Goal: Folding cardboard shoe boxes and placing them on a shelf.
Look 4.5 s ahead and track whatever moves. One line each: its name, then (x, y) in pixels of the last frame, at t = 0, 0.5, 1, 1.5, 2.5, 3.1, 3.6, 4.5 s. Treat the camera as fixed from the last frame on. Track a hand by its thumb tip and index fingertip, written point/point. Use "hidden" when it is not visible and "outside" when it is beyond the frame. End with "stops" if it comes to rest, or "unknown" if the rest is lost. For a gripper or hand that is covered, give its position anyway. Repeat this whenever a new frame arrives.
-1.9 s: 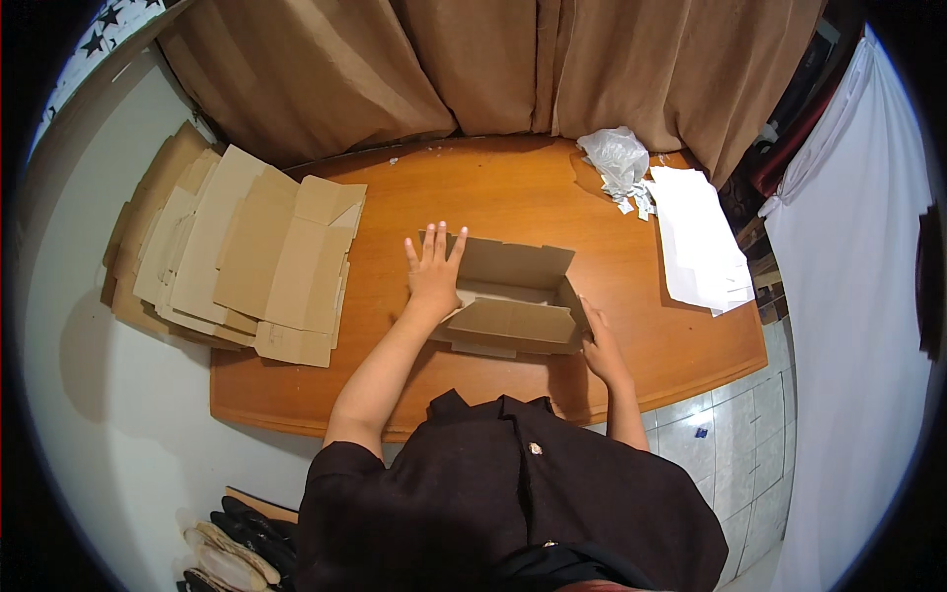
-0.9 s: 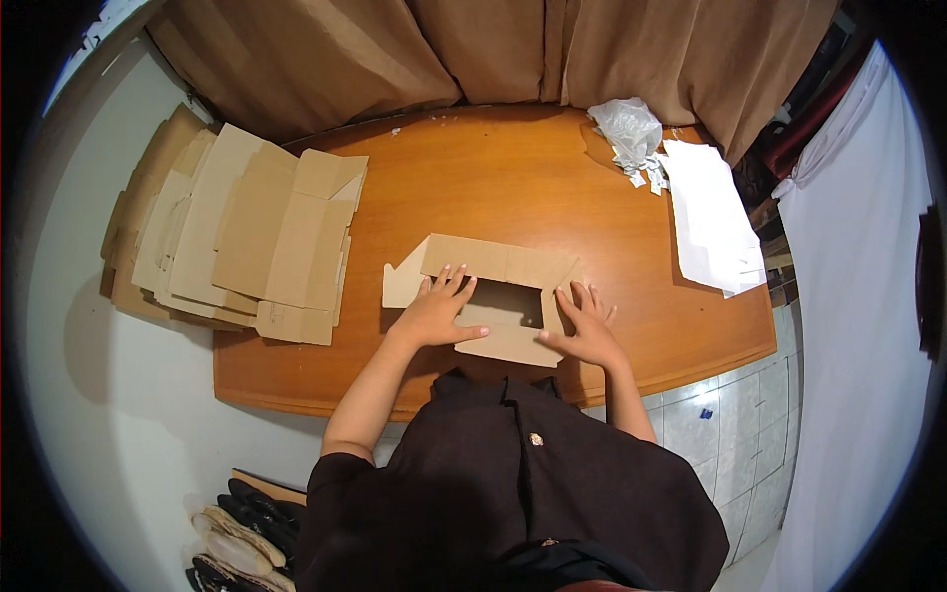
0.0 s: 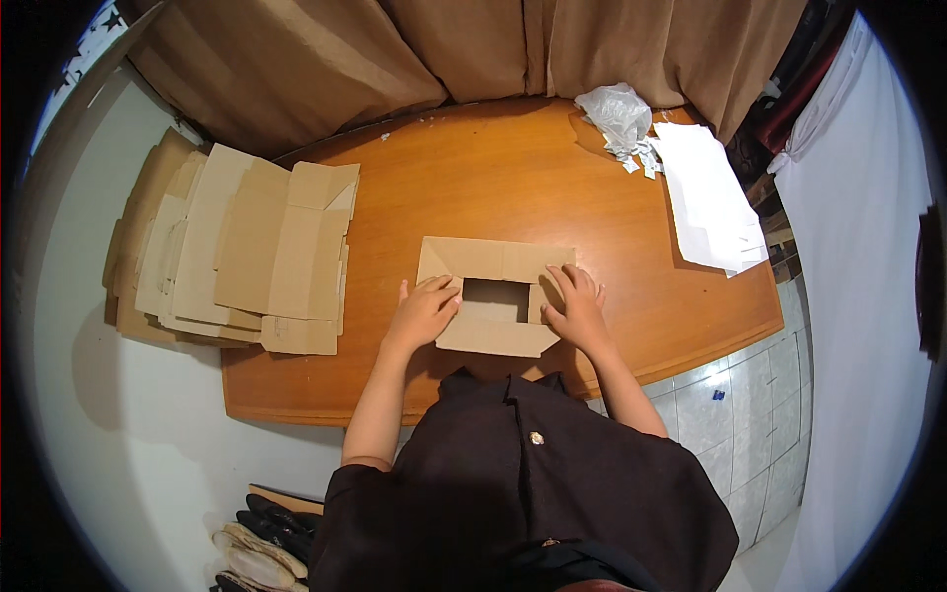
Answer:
brown cardboard shoe box: (497, 296) (498, 296) (497, 287) (495, 283) (467, 251) (477, 252) (516, 258) (520, 244)
white tissue paper sheet: (709, 197) (709, 197) (709, 197) (709, 197) (709, 197) (709, 197) (709, 197) (649, 244)
left hand: (459, 298)/(455, 291) (456, 309)/(452, 286) (441, 297)/(435, 272) (440, 297)/(415, 281) (523, 333)/(532, 309) (467, 321)/(465, 306) (522, 318)/(519, 316) (526, 305)/(527, 295)
right hand: (549, 308)/(545, 286) (565, 299)/(569, 280) (570, 325)/(576, 296) (556, 311)/(579, 283) (582, 276)/(611, 243) (558, 239)/(556, 235) (596, 244)/(597, 234) (586, 295)/(586, 276)

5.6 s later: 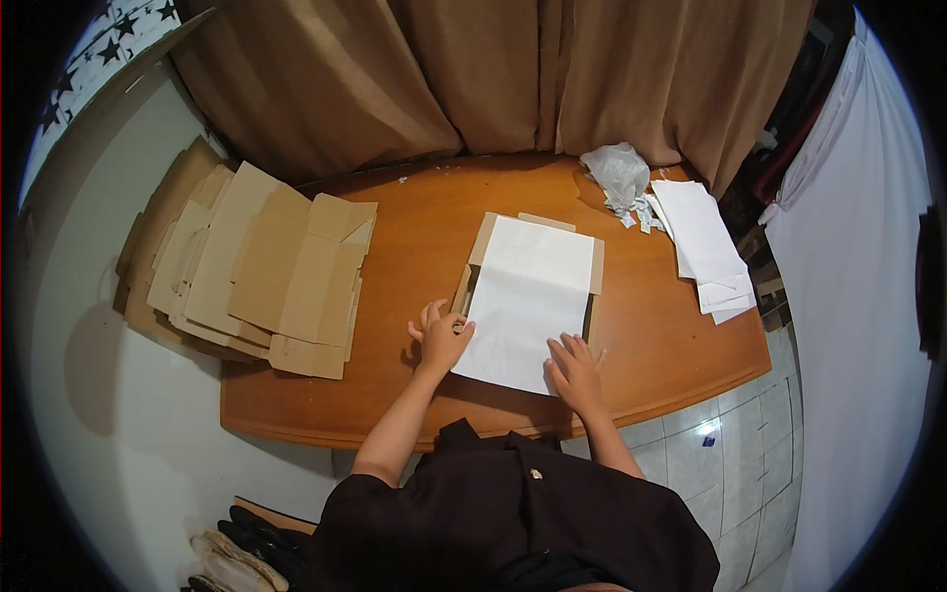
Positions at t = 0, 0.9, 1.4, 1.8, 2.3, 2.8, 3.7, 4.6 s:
brown cardboard shoe box: (530, 300) (532, 288) (532, 288) (532, 288) (532, 288) (532, 288) (531, 288) (549, 316)
white tissue paper sheet: (528, 303) (541, 299) (544, 307) (549, 319) (538, 310) (538, 317) (534, 322) (549, 321)
small white silica gel packet: hidden hidden (625, 225) (613, 261) (620, 329) (625, 342) hidden (553, 316)
left hand: (472, 328)/(464, 326) (540, 348)/(560, 337) (533, 343)/(531, 342) (502, 371)/(500, 365) (488, 313)/(491, 309) (508, 304)/(513, 289) (517, 327)/(519, 316) (504, 347)/(459, 317)
right hand: (549, 365)/(551, 344) (622, 311)/(628, 297) (625, 239)/(626, 233) (613, 270)/(618, 264) (619, 339)/(622, 334) (620, 349)/(626, 343) (567, 293)/(577, 278) (595, 292)/(630, 270)

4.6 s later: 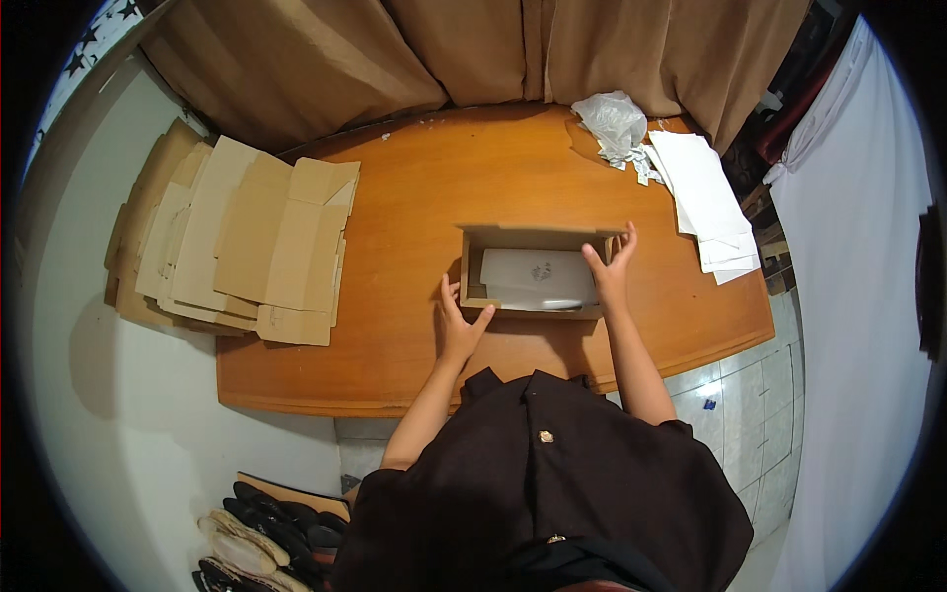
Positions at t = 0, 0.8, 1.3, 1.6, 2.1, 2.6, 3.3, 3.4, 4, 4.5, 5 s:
brown cardboard shoe box: (539, 272) (548, 275) (543, 278) (540, 280) (484, 299) (469, 328) (480, 548) (470, 574) outside hidden hidden
left hand: (491, 305)/(444, 275) (509, 314)/(479, 278) (506, 326)/(496, 300) (498, 321)/(495, 301) (422, 325)/(405, 313) (472, 378)/(451, 356) (504, 582)/(469, 564) outside/(462, 590) outside unknown
right hand: (586, 247)/(625, 224) (587, 314)/(617, 289) (592, 318)/(606, 295) (613, 279)/(617, 266) (556, 292)/(551, 291) (536, 352)/(528, 324) (560, 546)/(549, 514) (552, 566)/(538, 542) outside unknown

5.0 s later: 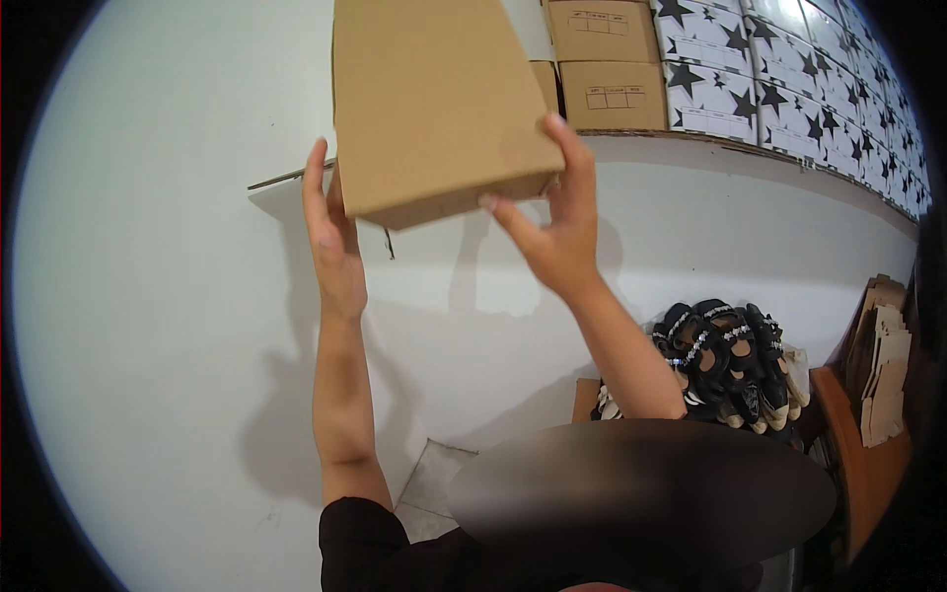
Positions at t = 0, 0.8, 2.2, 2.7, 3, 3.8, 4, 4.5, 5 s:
brown cardboard shoe box: (441, 111) (500, 25) (483, 23) hidden hidden hidden hidden hidden hidden
left hand: (331, 220)/(326, 146) (446, 41)/(426, 18) (593, 454)/(606, 438) (721, 563)/(750, 526) (759, 575)/(786, 539) (851, 479)/(850, 469) (856, 459)/(852, 453) (852, 426)/(842, 427) (859, 410)/(854, 406)
right hand: (488, 206)/(530, 128) (501, 52)/outside (631, 564)/(662, 560) outside unknown

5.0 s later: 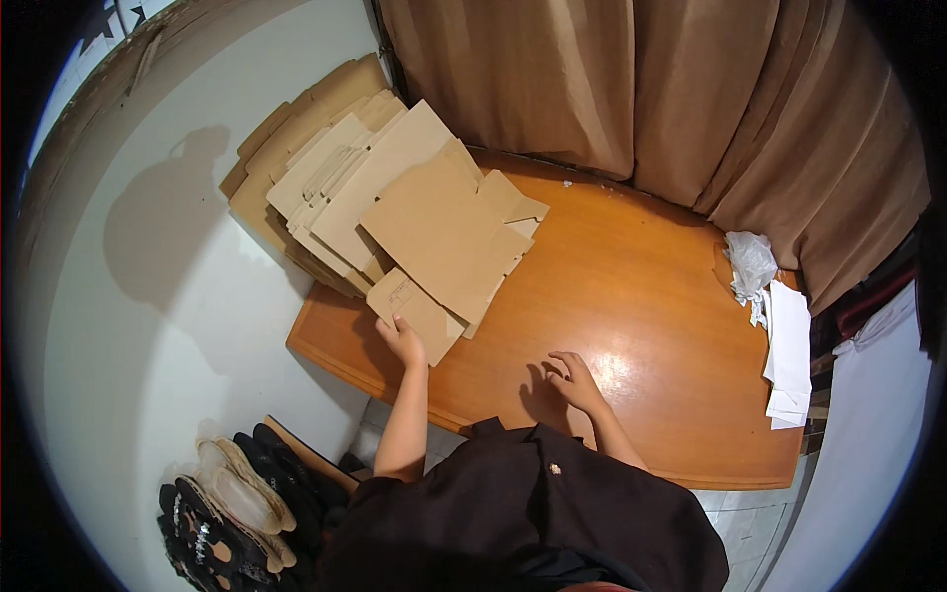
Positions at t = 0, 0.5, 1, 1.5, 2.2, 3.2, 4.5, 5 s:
brown cardboard shoe box: (448, 237) (462, 246) (512, 250) (599, 340) (645, 361) (587, 377) (599, 384) (588, 399)
flat cardboard box blank: (417, 311) (463, 260) stops
left hand: (394, 315)/(383, 313) (435, 297)/(428, 300) (432, 270)/(429, 257) (471, 263)/(500, 275) (553, 279)/(584, 294) (533, 299)/(543, 313) (542, 314)/(548, 328) (545, 328)/(549, 337)
right hand: (550, 376)/(552, 357) (547, 383)/(548, 361) (616, 366)/(651, 340) (690, 404)/(697, 391) (649, 427)/(654, 420) (664, 408)/(653, 395) (669, 389)/(651, 393) (661, 409)/(643, 404)

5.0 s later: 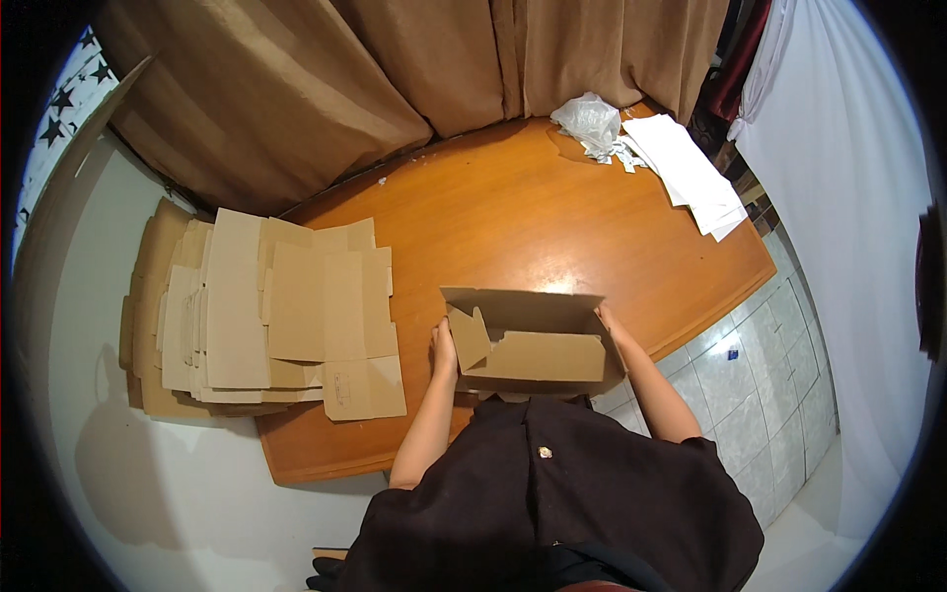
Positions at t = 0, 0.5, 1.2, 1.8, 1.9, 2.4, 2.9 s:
brown cardboard shoe box: (530, 343) (538, 338) (530, 337) (530, 336) (526, 336) (509, 357) (509, 354)
left hand: (447, 315)/(459, 318) (448, 325)/(469, 323) (435, 329)/(453, 326) (523, 334)/(515, 302) (527, 343)/(517, 314) (485, 407)/(458, 355) (468, 343)/(424, 301)
right hand: (601, 303)/(584, 309) (591, 315)/(585, 307) (583, 294)/(579, 294) (595, 348)/(601, 318) (594, 346)/(595, 327) (589, 346)/(583, 344) (581, 355)/(577, 334)

